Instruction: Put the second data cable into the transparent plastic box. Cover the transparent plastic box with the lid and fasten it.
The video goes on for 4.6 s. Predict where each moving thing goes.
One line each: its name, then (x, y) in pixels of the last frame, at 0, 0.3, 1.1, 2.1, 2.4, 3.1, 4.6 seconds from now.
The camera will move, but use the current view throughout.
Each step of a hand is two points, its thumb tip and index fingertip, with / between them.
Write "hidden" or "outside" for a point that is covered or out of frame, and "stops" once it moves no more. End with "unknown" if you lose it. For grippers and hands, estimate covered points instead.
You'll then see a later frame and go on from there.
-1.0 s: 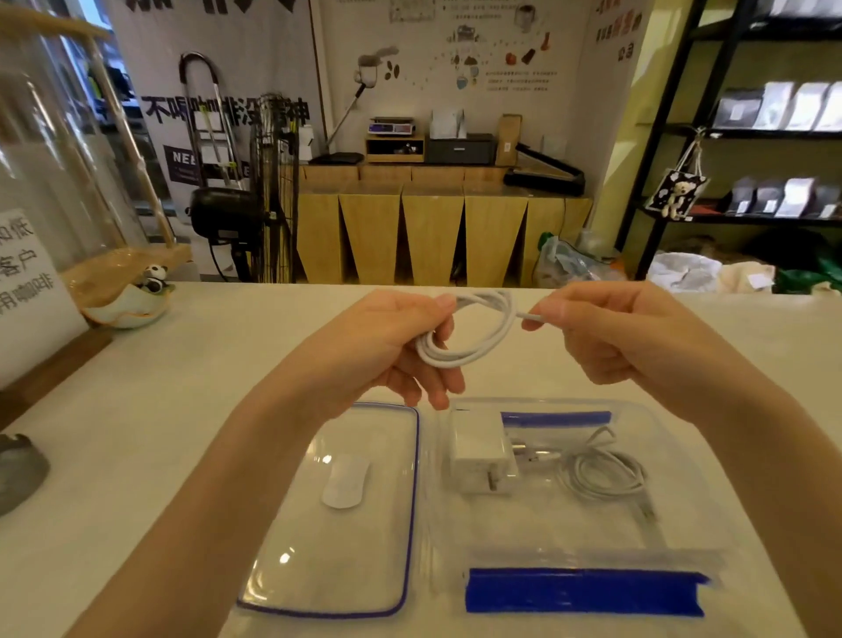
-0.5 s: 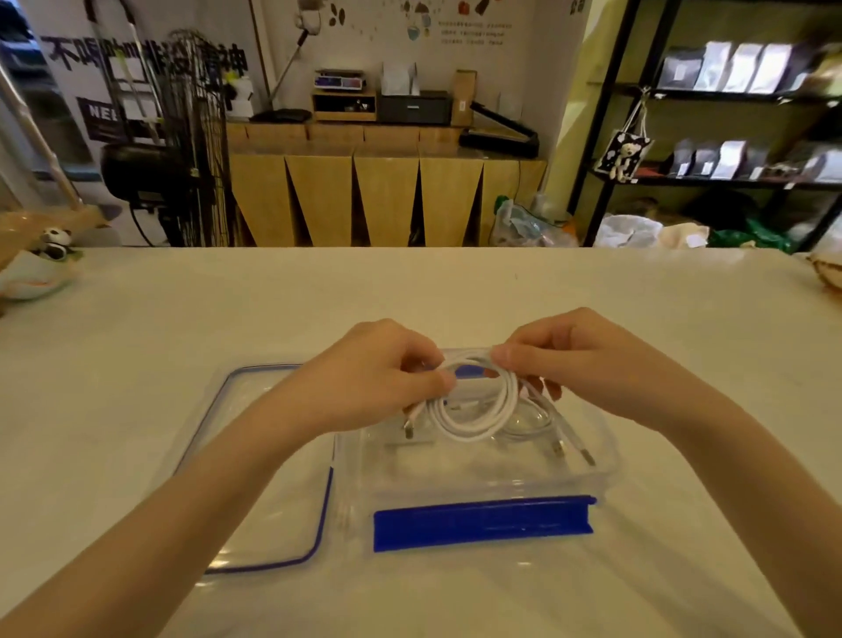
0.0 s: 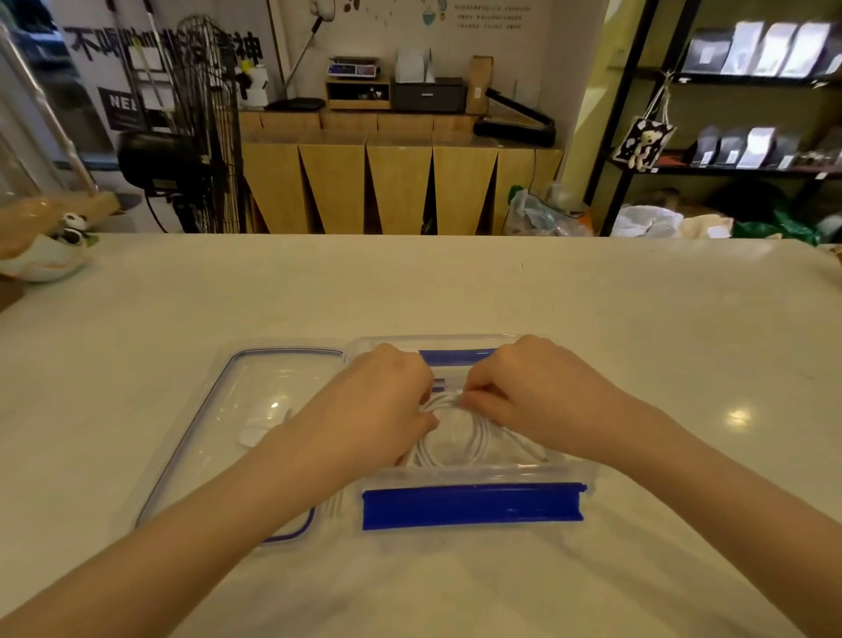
white data cable: (454, 431) (450, 442) (446, 451) stops
clear plastic lid with blue rim: (250, 434) (250, 434) (250, 434) (209, 304) (387, 247) (485, 389) (472, 393)
left hand: (452, 404)/(435, 397) (441, 424)/(433, 418) (224, 407)/(227, 388) (129, 297)/(130, 285) (336, 307)/(341, 240) (466, 488)/(481, 424) (444, 480)/(451, 421)
right hand: (449, 387)/(469, 404) (447, 407)/(463, 413) (291, 342)/(289, 344) (310, 227)/(312, 233) (469, 200)/(473, 190) (581, 379)/(587, 340) (574, 376)/(561, 330)

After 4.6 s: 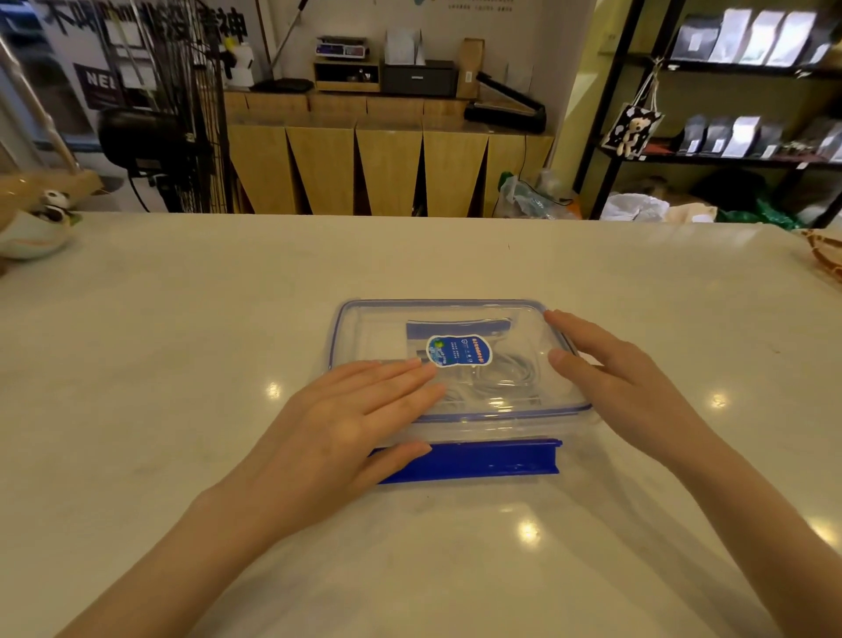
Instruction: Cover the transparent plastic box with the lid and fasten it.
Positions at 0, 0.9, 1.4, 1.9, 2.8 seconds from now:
left hand: (429, 436)/(436, 384) (418, 493)/(429, 389) (423, 441)/(434, 383) (435, 327)/(437, 321) (432, 297)/(429, 301)
right hand: (552, 343)/(542, 301) (495, 474)/(492, 393) (505, 433)/(494, 389) (472, 318)/(467, 301) (453, 300)/(447, 307)

